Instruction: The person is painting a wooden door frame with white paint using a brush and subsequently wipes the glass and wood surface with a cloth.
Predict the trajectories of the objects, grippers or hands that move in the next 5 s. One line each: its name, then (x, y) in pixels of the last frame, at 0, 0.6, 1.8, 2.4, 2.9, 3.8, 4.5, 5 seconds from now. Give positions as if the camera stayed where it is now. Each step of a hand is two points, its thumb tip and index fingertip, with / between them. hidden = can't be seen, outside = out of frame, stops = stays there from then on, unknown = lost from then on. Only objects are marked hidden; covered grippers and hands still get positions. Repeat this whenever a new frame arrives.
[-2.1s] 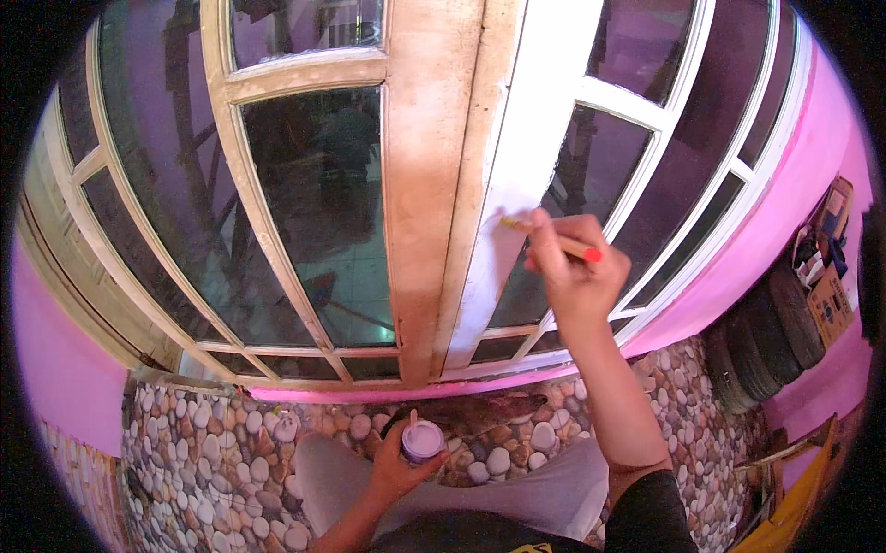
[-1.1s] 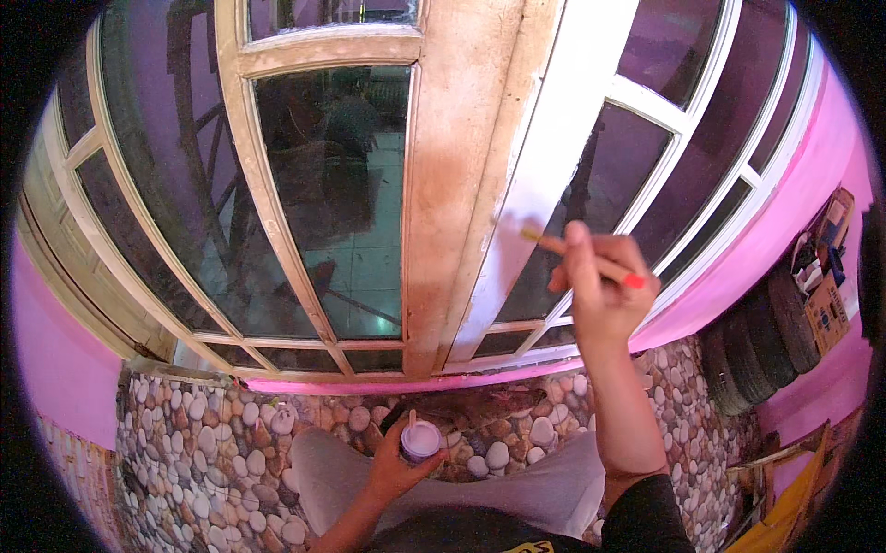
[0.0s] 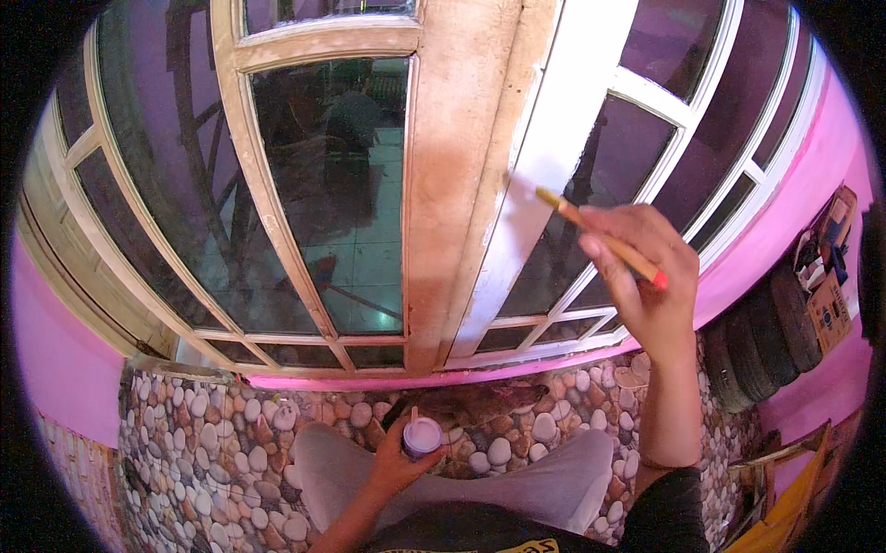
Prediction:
wooden paintbrush with red tip: (584, 224) (556, 293) (530, 287) (568, 335) (606, 320) (530, 329) stops
small paint cup with stir stick: (422, 437) (418, 438) (422, 439) (437, 415) (476, 380) (467, 360) (459, 372) (461, 385)
left hand: (447, 453)/(417, 418) (442, 453)/(409, 417) (445, 453)/(417, 417) (461, 431)/(431, 397) (500, 397)/(470, 364) (495, 376)/(456, 338) (486, 386)/(445, 349) (490, 398)/(455, 359)
right hand: (585, 247)/(590, 223) (564, 313)/(566, 287) (530, 301)/(532, 282) (575, 344)/(573, 332) (623, 320)/(612, 316) (526, 321)/(532, 317) (540, 325)/(543, 324) (569, 327)/(552, 323)

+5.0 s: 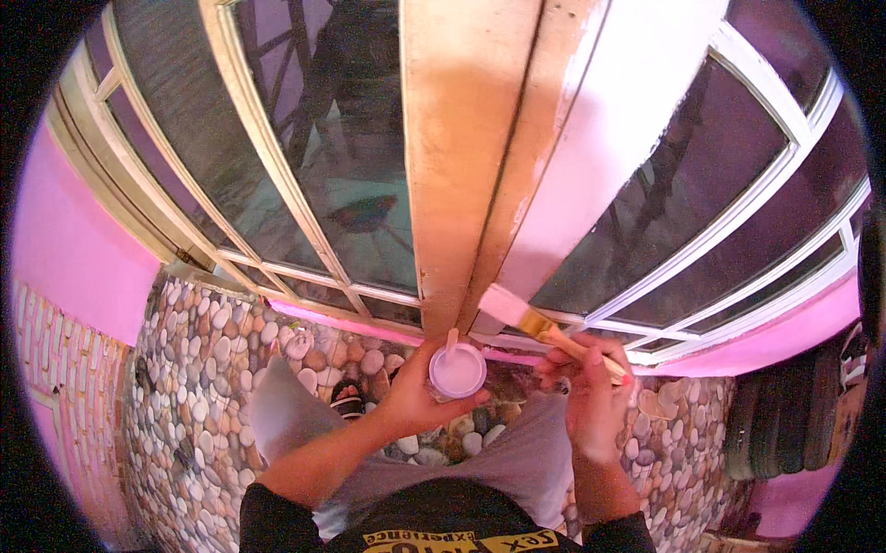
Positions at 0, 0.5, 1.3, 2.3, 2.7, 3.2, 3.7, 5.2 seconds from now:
wooden paintbrush with red tip: (556, 336) (460, 363) (376, 357) (311, 306) (309, 305) stops
small paint cup with stir stick: (457, 372) (423, 403) (369, 399) (317, 339) (315, 337) (311, 342) (308, 342) (310, 335)
dark brown cloth rag: (509, 383) (509, 383) (487, 375) (489, 380) (561, 375) (591, 327) (607, 332) (648, 326)
left hand: (483, 396)/(461, 341) (453, 434)/(432, 376) (397, 423)/(360, 369) (344, 354)/(314, 327) (341, 345)/(307, 319) (340, 350)/(303, 323) (337, 352)/(298, 325) (339, 348)/(304, 318)
right hand: (593, 350)/(577, 336) (486, 383)/(475, 357) (574, 380)/(568, 384) (563, 372)/(563, 376) (601, 371)/(593, 355) (646, 258)/(656, 230) (644, 247)/(636, 202) (699, 199)/(695, 141)

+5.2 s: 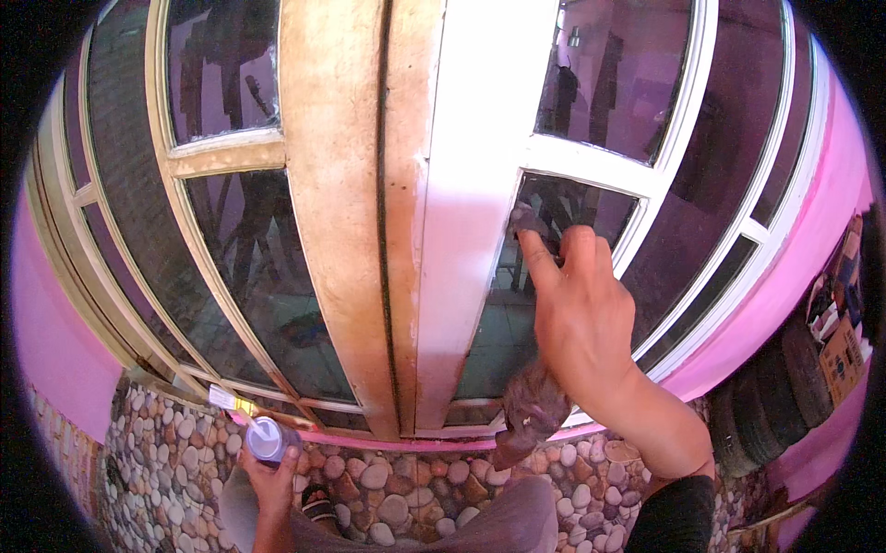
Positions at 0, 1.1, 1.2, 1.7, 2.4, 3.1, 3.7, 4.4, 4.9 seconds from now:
dark brown cloth rag: (533, 394) (524, 417) (522, 418) (528, 408) (518, 402) (490, 427) (479, 419) (512, 439) (498, 416)
right hand: (552, 281)/(536, 236) (533, 345)/(508, 303) (524, 347)/(505, 313) (540, 305)/(522, 261) (542, 309)/(522, 265) (495, 380)/(486, 355) (492, 403)/(481, 371) (506, 430)/(519, 415) (517, 364)/(528, 345)

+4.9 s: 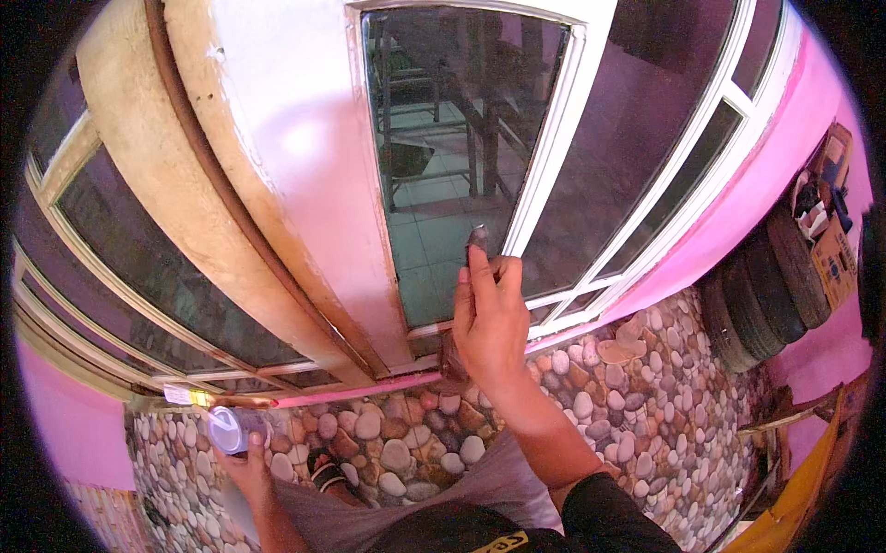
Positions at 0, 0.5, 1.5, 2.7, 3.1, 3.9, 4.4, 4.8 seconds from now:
wooden paintbrush with red tip: (219, 400) (216, 407) (208, 415) (208, 409) stops
small paint cup with stir stick: (234, 430) (234, 437) (223, 447) (221, 442) (219, 442) stops
dark brown cloth rag: (457, 346) (442, 380) (426, 410) (437, 384) (444, 359) stops
left hand: (253, 432)/(219, 419) (251, 439)/(217, 428) (236, 452)/(207, 438) (236, 446)/(199, 428) (232, 447)/(204, 429) (228, 441)/(196, 427) stops
right hand: (467, 278)/(476, 252) (424, 371)/(431, 351) (500, 379)/(502, 378) (458, 344)/(473, 325) (450, 334)/(468, 314) (451, 334)/(467, 313) (453, 329)/(467, 309) (458, 332)/(467, 316)

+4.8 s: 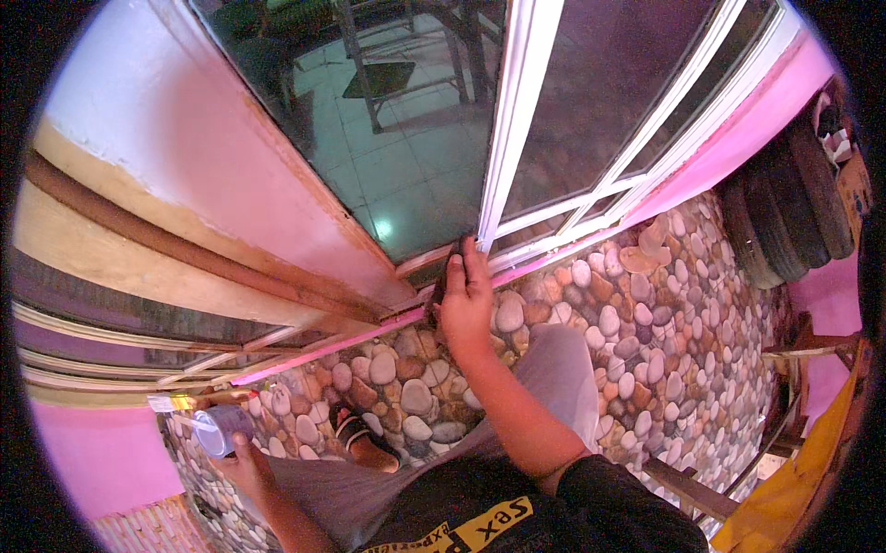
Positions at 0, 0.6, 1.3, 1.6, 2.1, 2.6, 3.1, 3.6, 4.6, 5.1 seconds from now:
right hand: (457, 259)/(465, 237) (463, 258)/(469, 238) (459, 257)/(467, 236) (454, 273)/(464, 248) (460, 278)/(467, 262) (459, 272)/(466, 257) stops

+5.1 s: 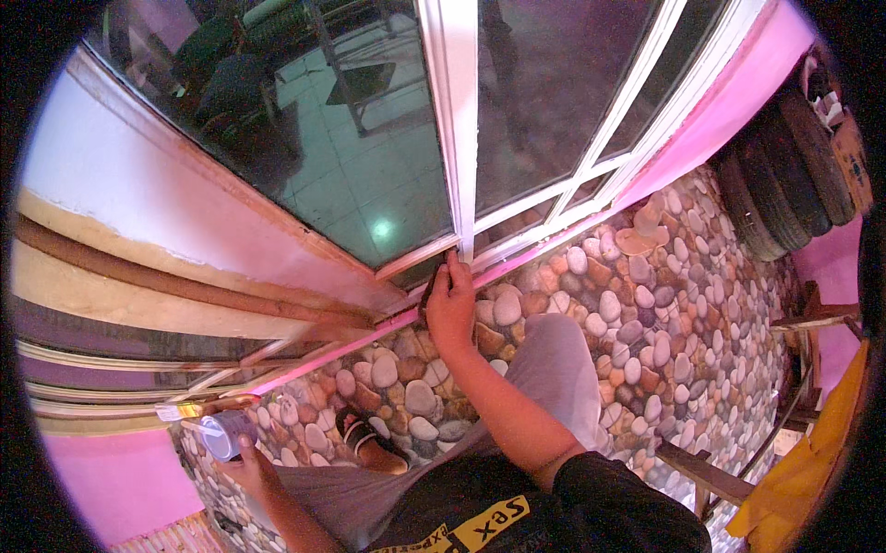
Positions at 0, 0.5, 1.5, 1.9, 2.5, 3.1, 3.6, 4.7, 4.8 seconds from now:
wooden paintbrush with red tip: (208, 408) (207, 405) (209, 405) (203, 414) (212, 427) (307, 408) (377, 371) (417, 389) (405, 391)
small paint cup with stir stick: (226, 434) (226, 433) (229, 432) (223, 441) (237, 455) (337, 442) (385, 421) (393, 349) (397, 348)
dark brown cloth rag: (428, 297) (428, 295) (439, 310) (411, 355) (445, 335) (451, 338) (451, 338) hidden hidden
left hand: (239, 432)/(216, 426) (239, 431)/(213, 423) (243, 432)/(217, 428) (236, 434)/(209, 432) (254, 453)/(220, 454) (372, 441)/(322, 415) (420, 433)/(379, 391) (421, 370)/(383, 319) (426, 367)/(389, 317)
right hand: (445, 267)/(451, 250) (446, 264)/(450, 250) (441, 287)/(438, 282) (343, 356)/(343, 346) (492, 287)/(492, 282) (413, 378)/(393, 361) (412, 387)/(406, 374) (464, 399)/(476, 377) (437, 395)/(447, 378)

